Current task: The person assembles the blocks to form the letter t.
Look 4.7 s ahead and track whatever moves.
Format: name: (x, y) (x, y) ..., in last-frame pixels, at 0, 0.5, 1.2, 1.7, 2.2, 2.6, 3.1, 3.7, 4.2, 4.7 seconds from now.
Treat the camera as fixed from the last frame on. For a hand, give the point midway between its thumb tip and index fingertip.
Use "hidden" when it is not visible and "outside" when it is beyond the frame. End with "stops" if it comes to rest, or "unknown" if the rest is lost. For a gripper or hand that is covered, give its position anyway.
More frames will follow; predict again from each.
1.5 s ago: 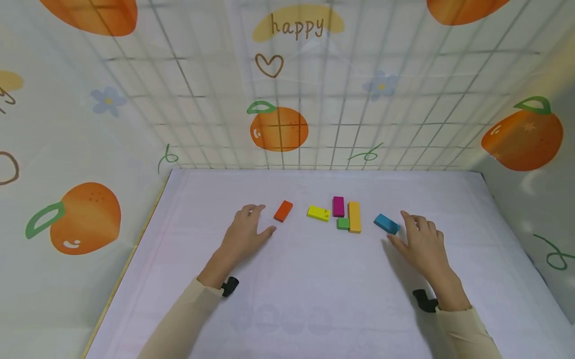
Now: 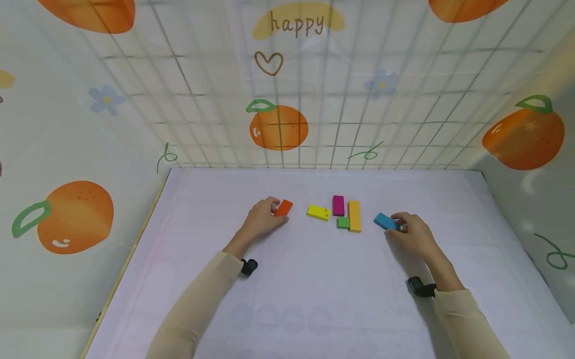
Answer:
red-orange rectangular block: (283, 208) (283, 208) (283, 210) (284, 213) (282, 217) (281, 219) (279, 223) (276, 230) stops
blue rectangular block: (386, 222) (385, 222) (386, 222) (386, 224) (382, 224) (378, 224) (369, 225) (352, 228) (342, 229) (336, 231)
left hand: (282, 210) (282, 211) (281, 213) (282, 216) (280, 220) (278, 221) (276, 224) (273, 231) stops
right hand: (388, 223) (387, 224) (387, 225) (386, 225) (384, 226) (379, 226) (369, 227) (352, 230) (342, 232) (336, 233)

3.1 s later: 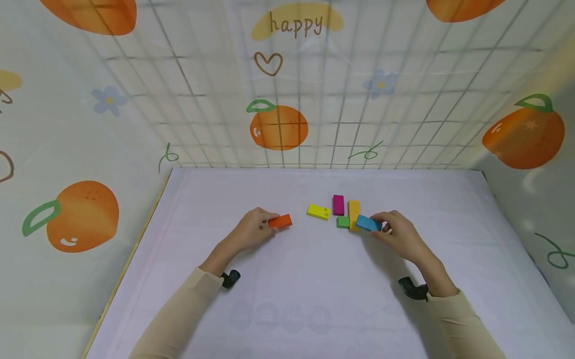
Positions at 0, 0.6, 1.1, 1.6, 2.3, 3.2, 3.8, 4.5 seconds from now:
red-orange rectangular block: (279, 222) (277, 230) (274, 230) stops
blue rectangular block: (368, 224) (352, 227) (341, 229) (335, 230) (327, 232) (311, 232) (302, 234) (297, 234)
left hand: (276, 223) (273, 230) stops
right hand: (369, 226) (352, 229) (342, 231) (336, 232) (328, 233) (312, 235) (302, 234) (298, 235)

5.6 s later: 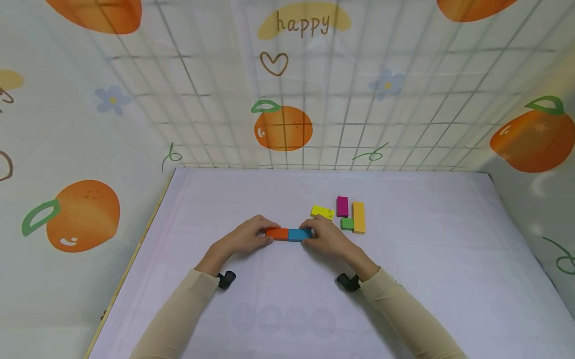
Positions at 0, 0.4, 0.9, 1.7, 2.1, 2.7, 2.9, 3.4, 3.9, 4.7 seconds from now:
right hand: (300, 236) (299, 237) (300, 236) (319, 226) (334, 218) (345, 206) stops

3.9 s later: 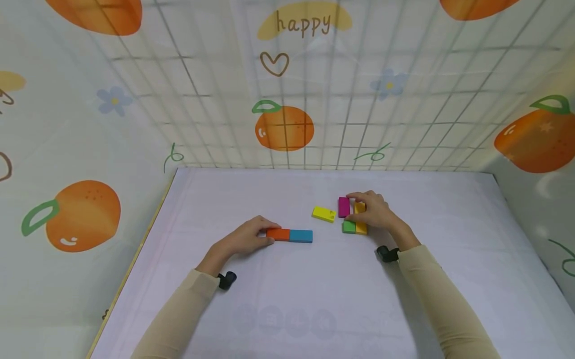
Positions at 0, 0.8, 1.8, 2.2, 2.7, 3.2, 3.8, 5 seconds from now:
magenta rectangular block: (344, 207) (344, 206) (332, 207) (324, 208) (312, 210) (302, 212) (294, 214) (292, 219)
right hand: (343, 207) (344, 206) (332, 208) (323, 209) (313, 210) (301, 212) (293, 215) (291, 218)

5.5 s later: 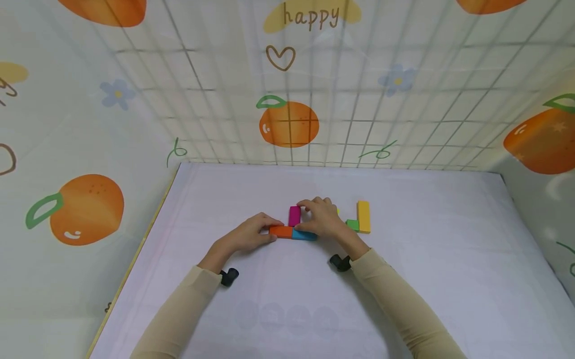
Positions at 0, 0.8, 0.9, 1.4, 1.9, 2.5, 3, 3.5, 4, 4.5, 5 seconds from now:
right hand: (294, 216) (295, 216) (295, 215) (304, 212) (316, 213) (332, 218) (346, 223) (363, 220) stops

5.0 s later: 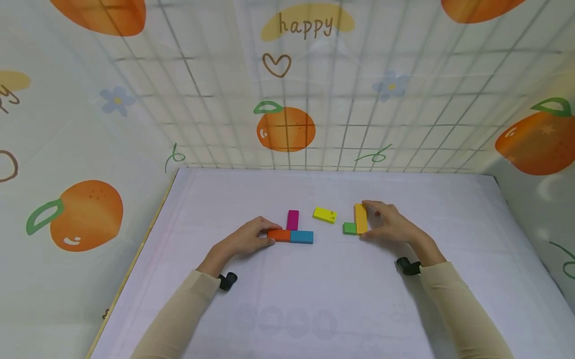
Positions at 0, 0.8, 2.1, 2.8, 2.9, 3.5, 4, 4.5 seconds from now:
long golden-yellow block: (361, 219) (363, 218) (353, 225) (338, 238) (335, 240) (317, 247) (305, 250) (295, 254)
right hand: (360, 219) (361, 218) (352, 225) (336, 238) (334, 239) (316, 246) (303, 250) (293, 254)

